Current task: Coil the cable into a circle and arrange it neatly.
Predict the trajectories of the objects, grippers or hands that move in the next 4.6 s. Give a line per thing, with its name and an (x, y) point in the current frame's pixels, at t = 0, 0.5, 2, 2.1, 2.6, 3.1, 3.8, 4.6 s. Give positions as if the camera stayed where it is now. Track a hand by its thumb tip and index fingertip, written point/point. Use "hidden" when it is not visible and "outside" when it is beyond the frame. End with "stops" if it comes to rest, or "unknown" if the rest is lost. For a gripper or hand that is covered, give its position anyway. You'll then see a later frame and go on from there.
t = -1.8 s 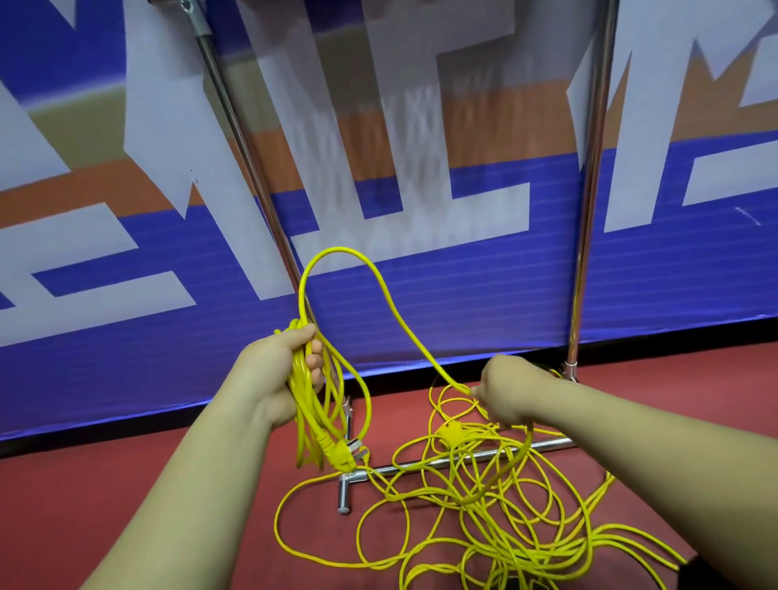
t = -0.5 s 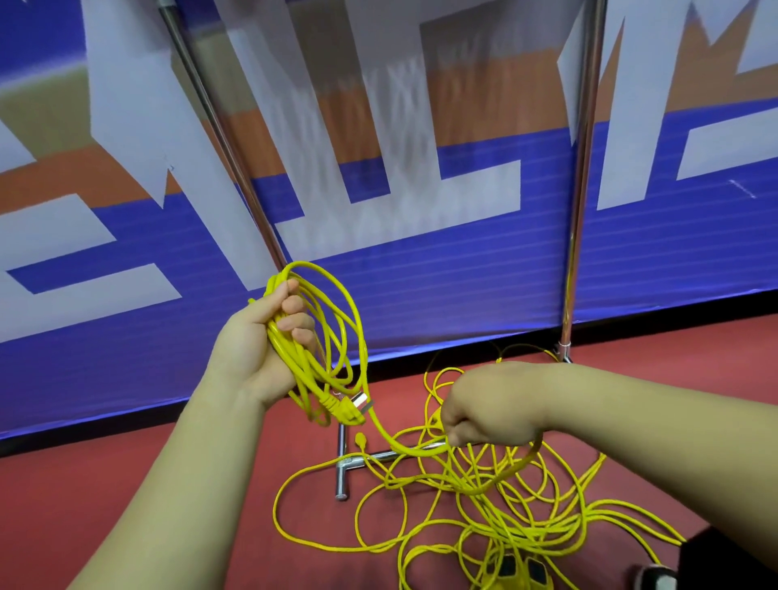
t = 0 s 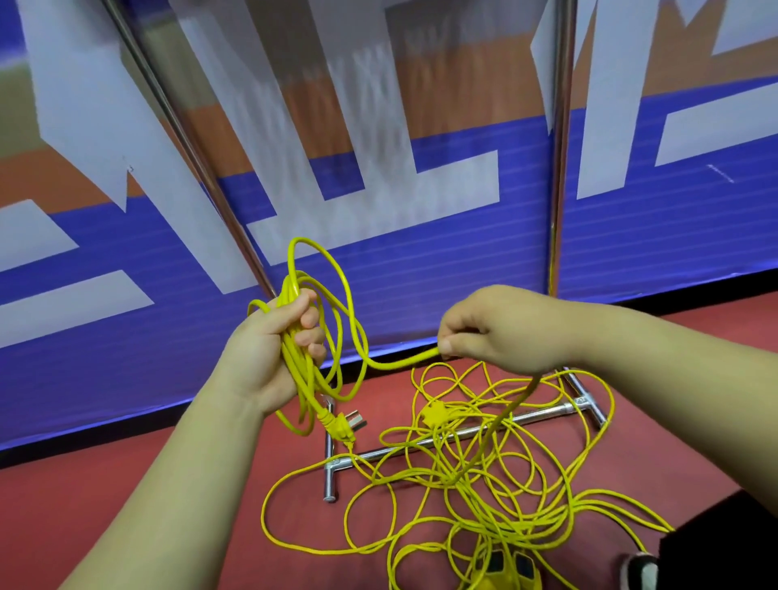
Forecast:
yellow extension cable: (314, 347) (333, 324) (401, 337) (381, 329) (365, 365) (402, 369) (348, 332) (343, 387)
left hand: (310, 293)/(313, 296) (319, 261)/(327, 282) (392, 281)/(392, 302) (356, 265)/(361, 287) (368, 314)/(371, 333) (404, 315)/(397, 329) (310, 268)/(321, 277) (369, 349)/(362, 349)
right hand: (438, 342)/(444, 352) (495, 314)/(504, 320) (467, 335)/(502, 311) (463, 359)/(491, 332) (455, 287)/(462, 272) (434, 284)/(463, 284) (431, 412)/(414, 400) (410, 283)/(414, 268)

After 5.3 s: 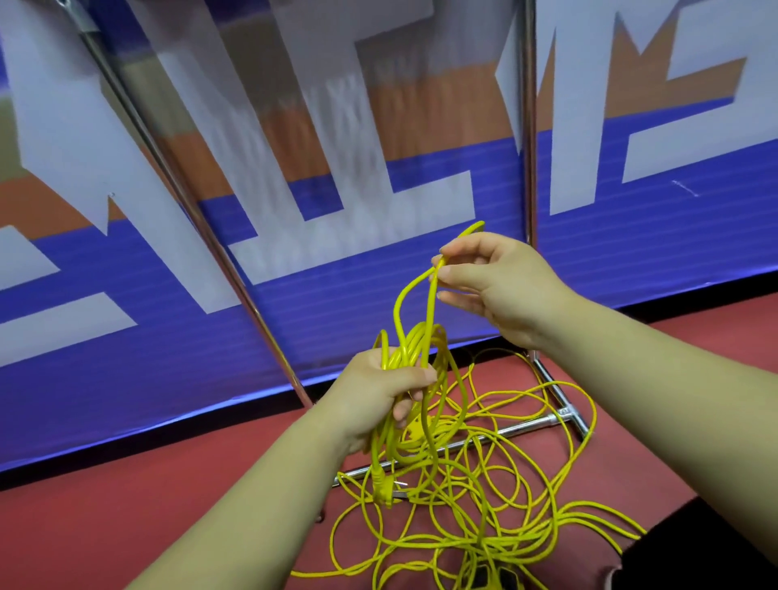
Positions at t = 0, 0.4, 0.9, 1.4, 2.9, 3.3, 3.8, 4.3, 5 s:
yellow extension cable: (411, 389) (376, 343) (322, 349) (290, 406) (302, 377) (269, 355) (262, 377) (290, 376) (360, 383)
left hand: (440, 374)/(424, 387) (380, 308)/(379, 317) (316, 301)/(318, 310) (310, 341)/(306, 352) (289, 333)/(294, 342) (238, 311)/(243, 316) (263, 325)/(263, 338) (295, 329)/(299, 345) (366, 349)/(371, 360)
right hand: (438, 273)/(441, 254) (434, 387)/(447, 371) (367, 392)/(384, 380) (410, 317)/(404, 316) (497, 393)/(498, 398) (481, 402)/(486, 402) (385, 356)/(386, 365) (399, 383)/(424, 396) (392, 326)/(425, 359)

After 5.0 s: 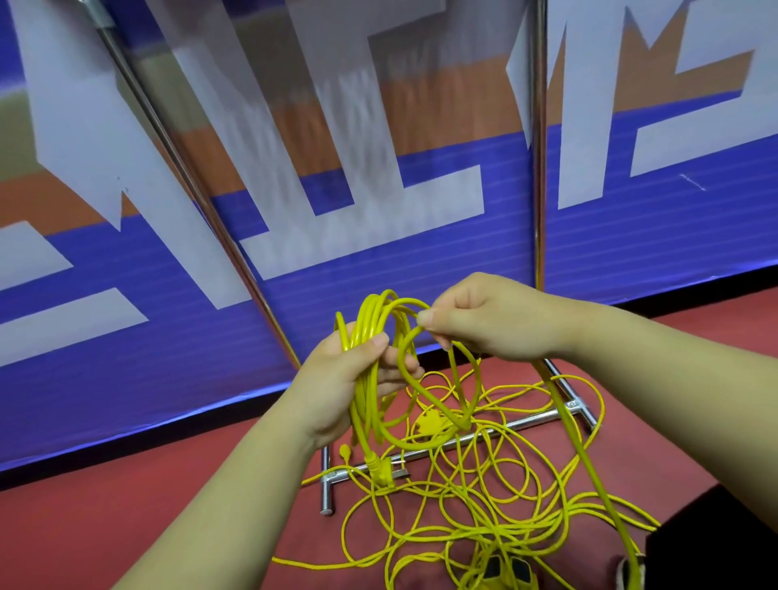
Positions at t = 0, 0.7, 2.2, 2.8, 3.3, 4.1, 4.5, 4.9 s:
yellow extension cable: (383, 371) (310, 363) (398, 401) (359, 369) (326, 381) (438, 396) (393, 352) (358, 339)
left hand: (387, 338)/(392, 348) (305, 321)/(312, 325) (410, 352)/(413, 366) (336, 308)/(333, 319) (349, 338)/(332, 354) (468, 392)/(464, 402) (419, 330)/(416, 340) (356, 305)/(368, 309)
right hand: (415, 314)/(448, 346) (451, 317)/(458, 314) (419, 318)/(457, 308) (452, 364)/(454, 365) (438, 324)/(445, 311) (432, 251)/(447, 247) (441, 342)/(463, 330) (398, 398)/(415, 384)

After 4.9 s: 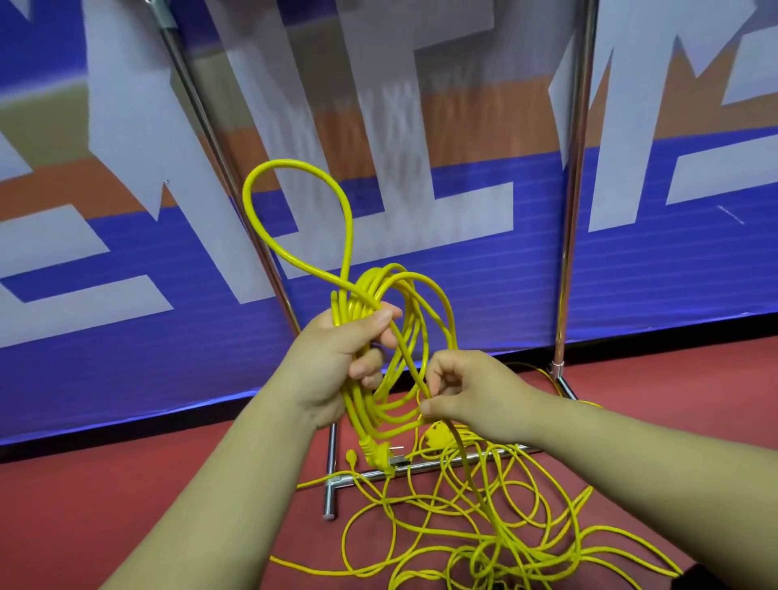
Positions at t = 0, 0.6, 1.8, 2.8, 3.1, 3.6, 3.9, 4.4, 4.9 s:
yellow extension cable: (387, 347) (339, 372) (349, 400) (344, 359) (336, 355) (340, 358) (352, 358) (354, 373) (368, 378)
left hand: (390, 312)/(400, 318) (346, 320)/(347, 335) (373, 370)/(368, 388) (314, 297)/(319, 310) (293, 294)/(301, 307) unknown
right hand: (420, 409)/(439, 397) (389, 366)/(403, 360) (528, 312)/(540, 329) (454, 405)/(440, 399) (494, 392)/(491, 394) (480, 400)/(480, 403) (459, 456)/(458, 450) (447, 436)/(424, 434) (464, 405)/(458, 402)

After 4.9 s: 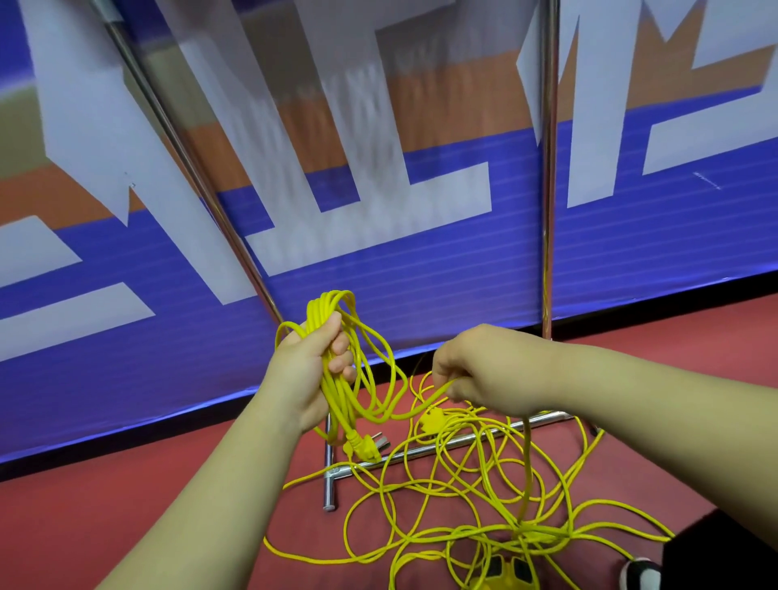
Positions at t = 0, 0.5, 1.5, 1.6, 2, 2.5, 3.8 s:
yellow extension cable: (346, 371) (388, 387) (379, 382) (368, 375) (301, 344) (250, 400) (337, 395)
left hand: (343, 313)/(338, 331) (395, 346)/(403, 355) (390, 334)/(393, 352) (371, 327)/(377, 343) (261, 299)/(276, 310) (254, 347)/(268, 352) (342, 328)/(359, 336)
right hand: (444, 390)/(438, 387) (430, 363)/(423, 358) (449, 375)/(472, 356) (445, 388)/(466, 368) (452, 432)/(472, 416) (427, 339)/(425, 331) (373, 321)/(360, 327)

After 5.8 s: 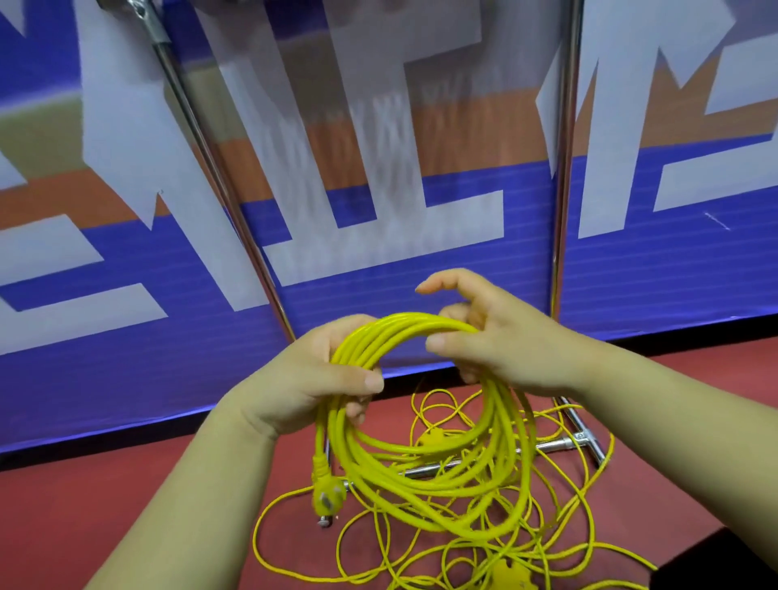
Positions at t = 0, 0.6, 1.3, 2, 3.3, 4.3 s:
yellow extension cable: (423, 420) (423, 371) (415, 367) (336, 381) (399, 387) (326, 387)
left hand: (384, 385)/(397, 345) (377, 303)/(373, 251) (352, 290)/(359, 261) (328, 328)/(337, 306) (399, 315)/(413, 310) (308, 325)/(311, 301)
right hand: (425, 346)/(417, 298) (459, 281)/(447, 248) (453, 289)/(450, 258) (462, 329)/(465, 323) (411, 375)/(430, 360) (465, 377)/(462, 393)

